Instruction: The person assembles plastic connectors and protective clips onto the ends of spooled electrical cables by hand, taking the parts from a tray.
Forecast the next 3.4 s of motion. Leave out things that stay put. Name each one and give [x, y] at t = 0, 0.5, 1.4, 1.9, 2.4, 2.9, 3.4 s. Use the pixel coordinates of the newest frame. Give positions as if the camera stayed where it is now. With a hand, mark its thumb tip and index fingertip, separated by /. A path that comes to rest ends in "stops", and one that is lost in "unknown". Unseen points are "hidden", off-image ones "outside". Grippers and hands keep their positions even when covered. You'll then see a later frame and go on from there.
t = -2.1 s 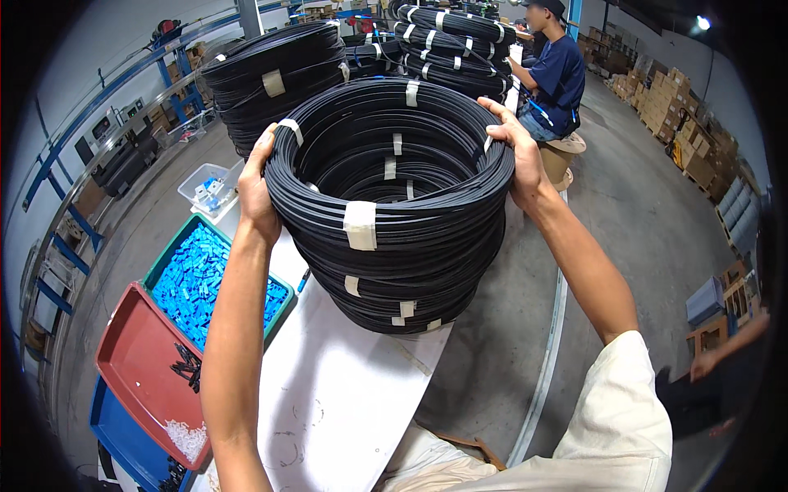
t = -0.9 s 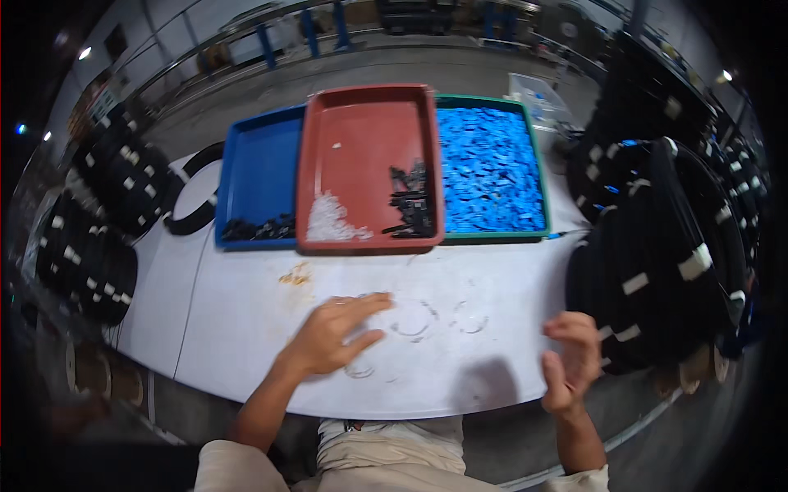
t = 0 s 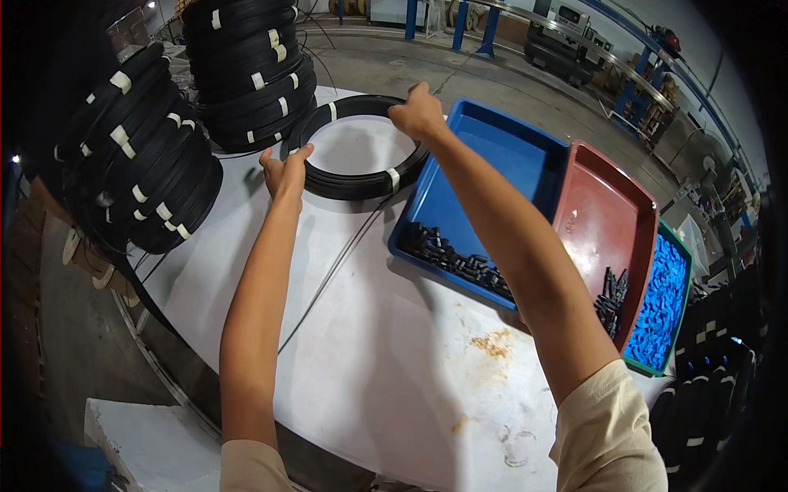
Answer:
taped black cable coil with loose ends: [359, 146] [364, 147] [353, 257] [482, 464] [499, 463] [510, 464] [493, 458]
left hand: [310, 146]/[268, 152] [312, 161]/[283, 138] [244, 297]/[211, 237] [412, 432]/[436, 373] [506, 402]/[549, 367] [447, 375]/[439, 361] [399, 385]/[384, 375]
right hand: [391, 110]/[416, 94] [421, 143]/[422, 135] [429, 222]/[475, 168] outside/[535, 474] outside outside [562, 370]/[561, 370]

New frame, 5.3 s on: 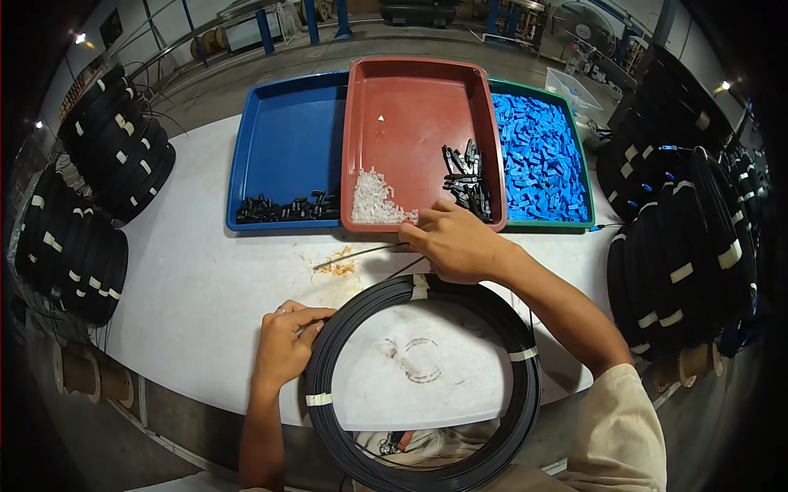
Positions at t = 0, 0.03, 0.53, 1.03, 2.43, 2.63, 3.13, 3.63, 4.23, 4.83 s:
taped black cable coil with loose ends: [422, 384] [422, 383] [425, 381] [434, 376] [450, 356] stops
left hand: [316, 325]/[330, 310] [317, 326]/[328, 309] [337, 378]/[331, 307] [361, 336]/[393, 272] [288, 222]/[300, 214] [243, 209]/[256, 202] [255, 183]/[270, 171] [258, 197]/[266, 189] [269, 191]/[277, 180] [290, 191]/[289, 185]
right hand: [425, 248]/[407, 237] [430, 251]/[413, 239] [458, 264]/[455, 262] [451, 178]/[449, 180] [431, 233]/[423, 226] [430, 238]/[421, 230] [431, 239]/[427, 233] stops

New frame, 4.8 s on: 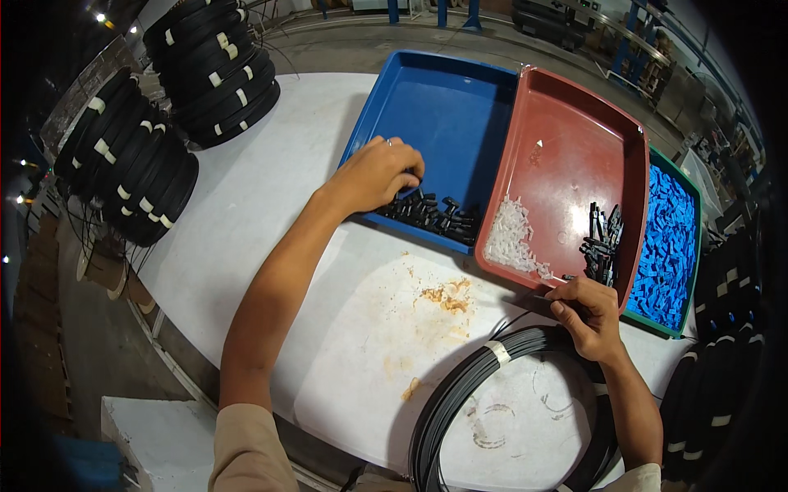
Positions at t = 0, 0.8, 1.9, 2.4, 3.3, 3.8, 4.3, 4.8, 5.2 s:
taped black cable coil with loose ends: [517, 424] [533, 427] [514, 424] stops
left hand: [413, 184]/[413, 177] [575, 267]/[576, 245] [507, 278]/[518, 269] [363, 185]/[375, 181] [390, 199]/[400, 194] [387, 196]/[403, 196] [372, 188]/[388, 193] [411, 200]/[414, 191] [395, 192]/[398, 186]
right hand: [553, 306]/[552, 298] [620, 306]/[616, 310] [605, 328]/[605, 322] stops

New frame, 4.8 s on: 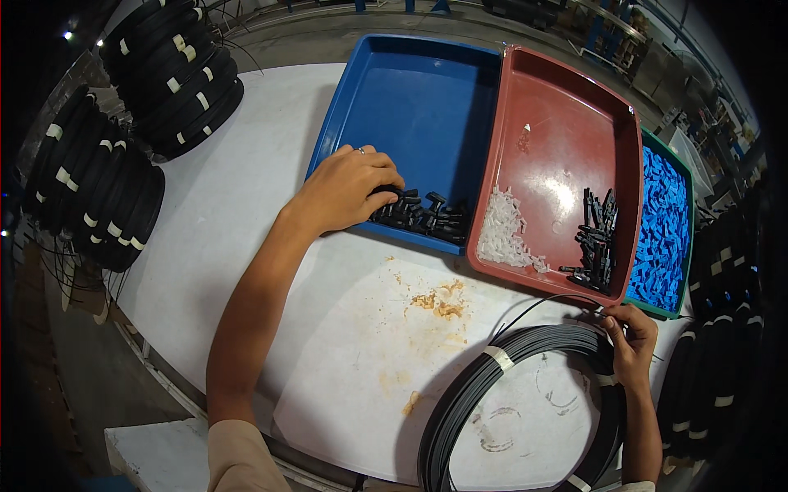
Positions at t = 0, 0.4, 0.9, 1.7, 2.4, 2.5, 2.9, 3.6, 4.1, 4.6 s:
taped black cable coil with loose ends: [522, 423] [521, 423] [521, 422] [526, 427] [552, 429] stops
small black connector cap: hidden hidden hidden [565, 284] [577, 310] [579, 313] [583, 320] [587, 333] [586, 334] hidden
left hand: [392, 198]/[394, 188] [374, 191]/[376, 183] [389, 206]/[390, 193] [557, 293]/[564, 276] [566, 318]/[574, 307] [569, 320]/[578, 310] [574, 324]/[583, 313] [569, 339]/[582, 331] [574, 339]/[584, 331] [574, 326]/[580, 310]
right hand: [603, 320]/[605, 315] [602, 319]/[604, 315] [601, 319]/[603, 314] [602, 301]/[598, 296] [607, 326]/[608, 322] [606, 327]/[608, 323] [605, 327]/[610, 322] [596, 339]/[604, 333] [591, 345]/[599, 330] [579, 356]/[584, 343]

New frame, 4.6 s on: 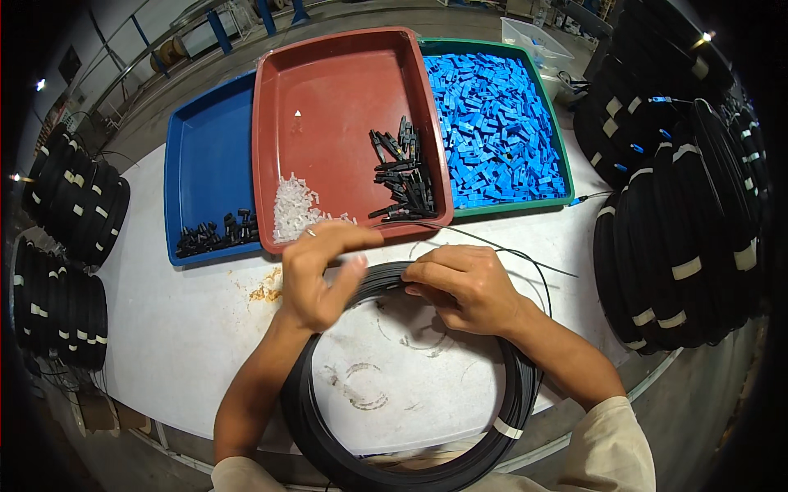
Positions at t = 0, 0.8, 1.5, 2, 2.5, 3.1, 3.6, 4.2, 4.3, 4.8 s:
long black connector body: hidden hidden hidden hidden hidden hidden [384, 251] [382, 269] [383, 271] [385, 281]
left hand: [373, 266]/[377, 249] [383, 256]/[374, 248] [426, 303]/[465, 250] [385, 262]/[410, 225] [398, 197]/[413, 189] [368, 219]/[389, 177] [380, 268]/[389, 234] [386, 279]/[386, 256] [387, 281]/[385, 260] [393, 289]/[378, 257]
right hand: [419, 292]/[407, 278] [416, 319]/[402, 309] [421, 325]/[407, 324] [433, 303]/[418, 282] [432, 307]/[415, 289] [437, 298]/[418, 281] [430, 305]/[416, 293] [429, 295]/[418, 287] [430, 293]/[417, 285] [434, 286]/[423, 274]

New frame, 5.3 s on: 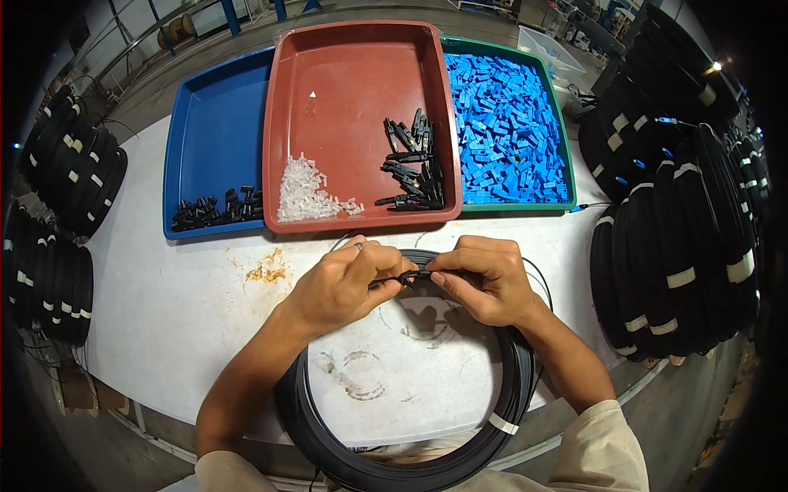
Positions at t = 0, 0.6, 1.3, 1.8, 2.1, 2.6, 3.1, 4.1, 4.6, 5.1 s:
long black connector body: [404, 277] [397, 276] [395, 269] [393, 273] [387, 273] [393, 276] [416, 276] [418, 286] [428, 282] [429, 279]
left hand: [398, 286]/[395, 264] [399, 284]/[379, 254] [403, 277]/[399, 245] [407, 281]/[405, 260] [404, 277]/[402, 259] [409, 281]/[407, 262] [409, 282]/[407, 272] [416, 292]/[414, 281] stops
right hand: [438, 275]/[434, 267] [434, 275]/[428, 270] [438, 276]/[427, 264] [435, 280]/[431, 270] [429, 288]/[425, 266] [446, 284]/[438, 268] [438, 299]/[439, 281] [439, 287]/[436, 272] [441, 290]/[438, 274] [447, 285]/[442, 271]

